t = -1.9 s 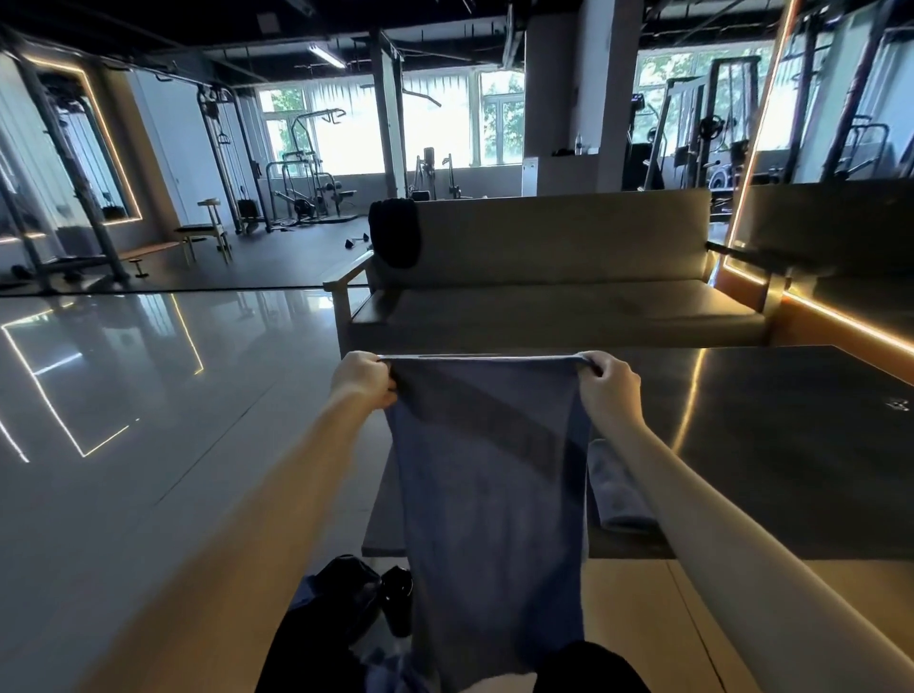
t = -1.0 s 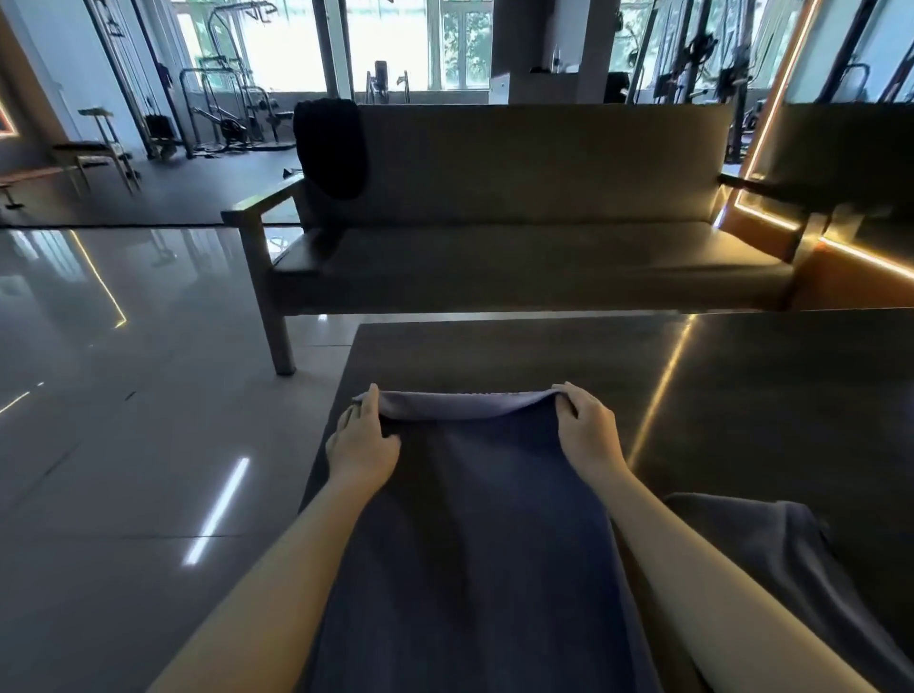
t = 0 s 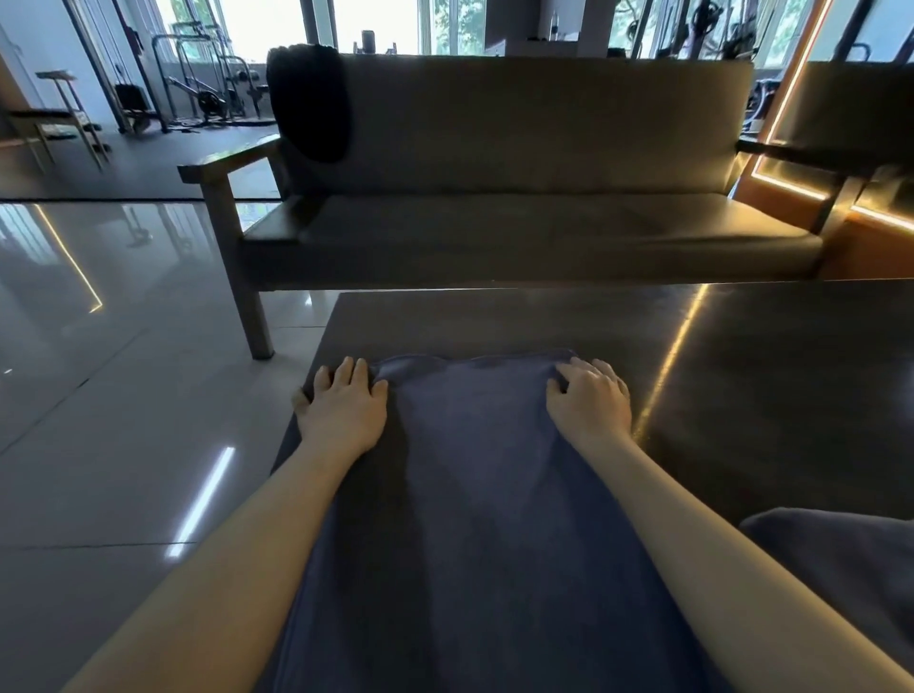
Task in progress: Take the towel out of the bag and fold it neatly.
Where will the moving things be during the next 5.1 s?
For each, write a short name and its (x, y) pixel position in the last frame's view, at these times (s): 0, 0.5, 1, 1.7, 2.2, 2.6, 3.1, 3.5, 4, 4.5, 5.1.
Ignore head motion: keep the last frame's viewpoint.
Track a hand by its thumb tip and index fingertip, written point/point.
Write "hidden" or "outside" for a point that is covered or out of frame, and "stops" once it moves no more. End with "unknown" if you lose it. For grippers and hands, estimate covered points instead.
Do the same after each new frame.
blue towel with Yoga Fitness logo: (486, 572) (478, 561) (480, 559) (486, 654) outside outside outside outside outside outside hidden
left hand: (379, 375)/(359, 357) (352, 356)/(345, 361) (395, 371)/(379, 346) (390, 528)/(381, 472) outside outside outside outside outside outside unknown
right hand: (554, 376)/(556, 363) (584, 361)/(574, 354) (560, 364)/(566, 352) (608, 524)/(602, 484) outside outside outside outside outside outside unknown

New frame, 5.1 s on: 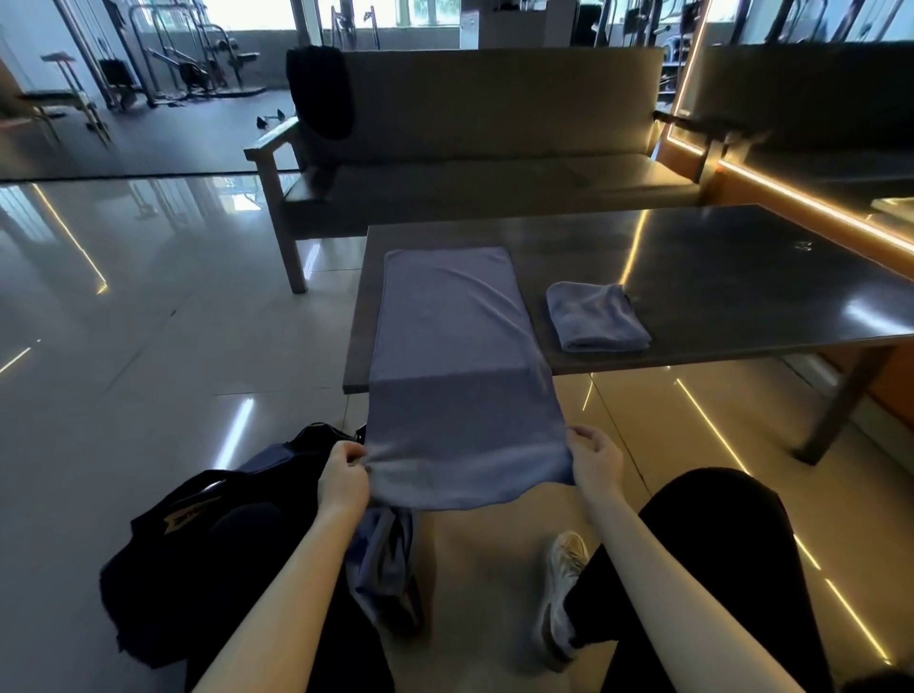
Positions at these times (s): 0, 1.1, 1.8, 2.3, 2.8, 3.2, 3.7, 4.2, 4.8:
blue towel with Yoga Fitness logo: (460, 379) (459, 323) (455, 327) (456, 328) (456, 329) (457, 328) (457, 329) stops
left hand: (358, 466)/(370, 457) (367, 329)/(373, 334) (379, 300)/(376, 315) (384, 290)/(377, 299) (388, 295)/(375, 291) (421, 311)/(406, 296) (422, 310)/(406, 296) (409, 285)/(398, 278) (397, 252)/(384, 254)
right hand: (568, 432)/(564, 429) (549, 311)/(542, 322) (529, 293)/(524, 311) (522, 283)/(525, 300) (521, 294)/(530, 291) (496, 305)/(503, 291) (496, 305)/(505, 292) (505, 274)/(510, 272) (502, 250)/(509, 256)

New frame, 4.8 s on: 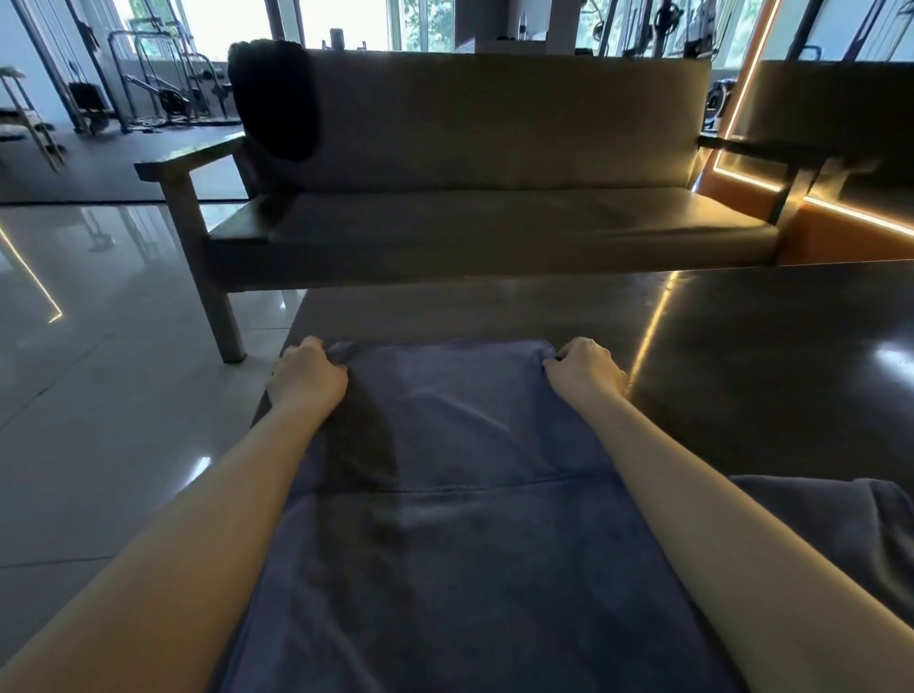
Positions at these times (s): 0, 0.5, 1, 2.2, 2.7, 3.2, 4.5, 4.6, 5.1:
blue towel with Yoga Fitness logo: (464, 536) (461, 545) (474, 640) (485, 692) (472, 689) outside (469, 567) (469, 549) (467, 527)
left hand: (343, 352)/(319, 353) (325, 374)/(323, 368) (288, 474)/(281, 460) (233, 686)/outside outside/(259, 664) outside (237, 495)/(238, 503) (255, 476)/(252, 492) (278, 452)/(272, 467)
right hand: (551, 350)/(562, 359) (560, 364)/(563, 330) (616, 442)/(603, 442) (729, 618)/(697, 616) outside/(677, 642) outside (690, 483)/(670, 474) (673, 463)/(655, 456) (632, 450)/(632, 442)

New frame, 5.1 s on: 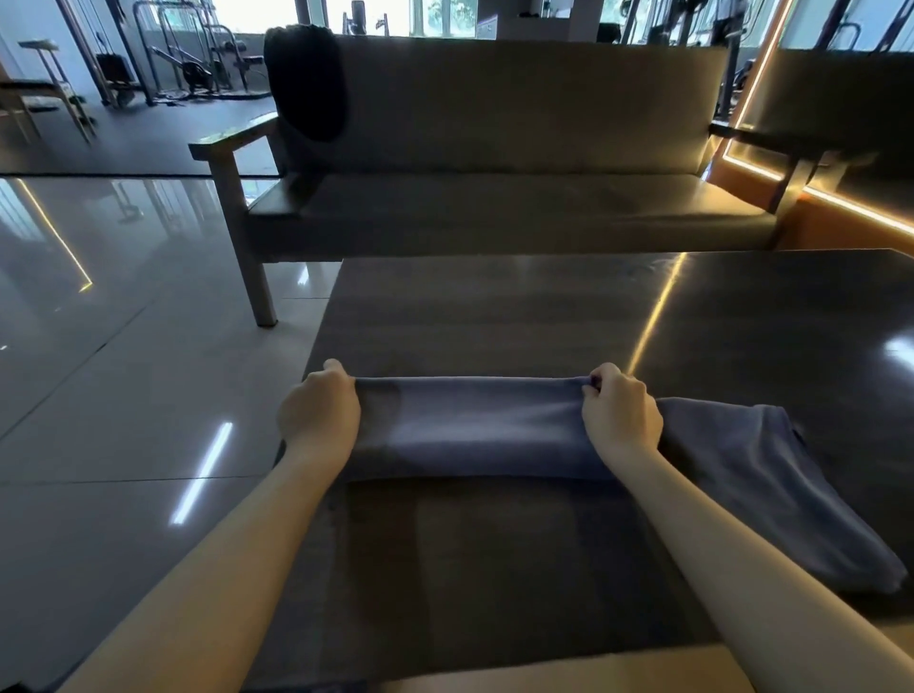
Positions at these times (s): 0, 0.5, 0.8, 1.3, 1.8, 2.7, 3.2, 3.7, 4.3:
blue towel with Yoga Fitness logo: (468, 429) (470, 431) (459, 431) (455, 436) (435, 442) (461, 444) (510, 421) (538, 425) (543, 430)
left hand: (336, 369)/(330, 381) (434, 409)/(419, 375) (375, 424)/(327, 408) (360, 436)/(322, 437) (341, 441)/(304, 420) (384, 431)/(344, 388) (518, 439)/(522, 417) (544, 470)/(539, 414) (540, 426)/(526, 383)
right hand: (593, 380)/(596, 377) (514, 413)/(527, 380) (526, 426)/(541, 390) (525, 442)/(534, 402) (506, 448)/(523, 408) (523, 451)/(536, 423) (523, 385)/(505, 432) (583, 415)/(599, 380) (574, 427)/(557, 398)

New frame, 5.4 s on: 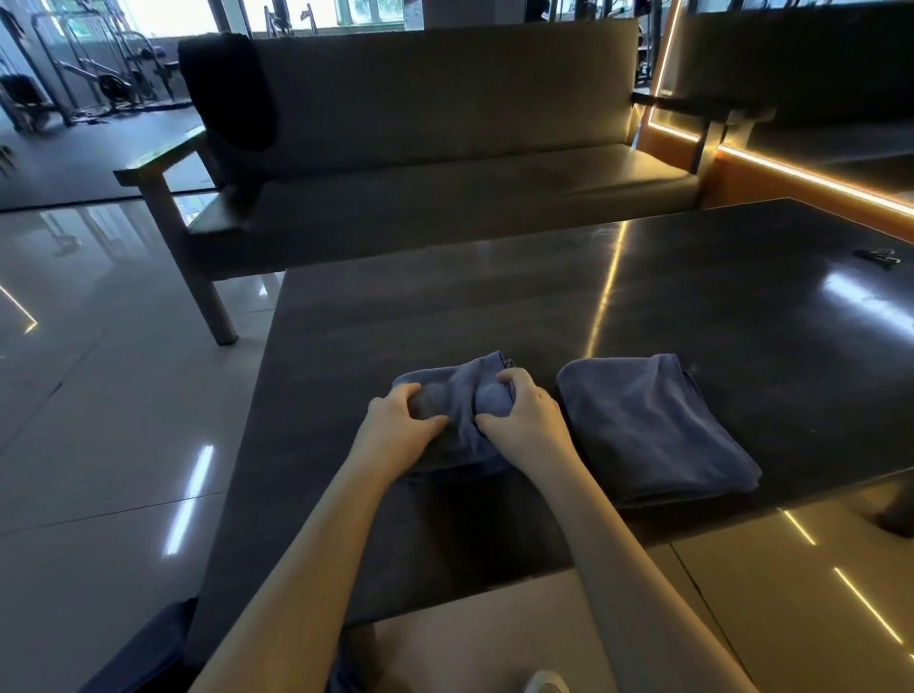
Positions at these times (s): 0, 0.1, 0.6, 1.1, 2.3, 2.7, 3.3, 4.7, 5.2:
blue towel with Yoga Fitness logo: (460, 414) (462, 407) (596, 395) (628, 410) (634, 397) stops
left hand: (446, 414)/(416, 376) (447, 410)/(416, 371) (608, 395)/(557, 343) (641, 416)/(621, 360) (316, 540)/(322, 519) outside outside outside outside
right hand: (479, 414)/(498, 365) (482, 406)/(504, 358) (654, 394)/(667, 355) (686, 413)/(693, 382) (432, 510)/(421, 493) outside/(198, 689) outside outside outside

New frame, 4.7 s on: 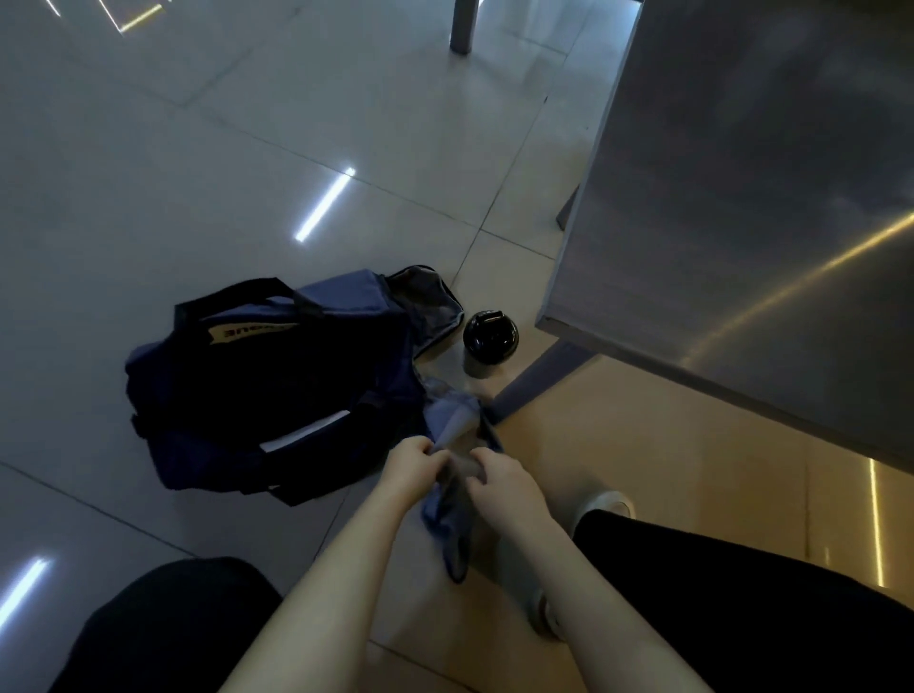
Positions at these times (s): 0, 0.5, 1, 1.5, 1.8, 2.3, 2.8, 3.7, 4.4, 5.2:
blue towel: (454, 472) (425, 500) (452, 520) (842, 609) outside outside (841, 347) outside outside (772, 237)
left hand: (446, 453)/(437, 467) (438, 387)/(431, 407) (440, 390)/(456, 363) (814, 362)/(891, 415) outside (865, 180)/outside outside (839, 104)/(865, 119) outside (779, 43)/(768, 16)
right hand: (469, 471)/(470, 449) (435, 441)/(434, 444) (526, 340)/(509, 370) unknown

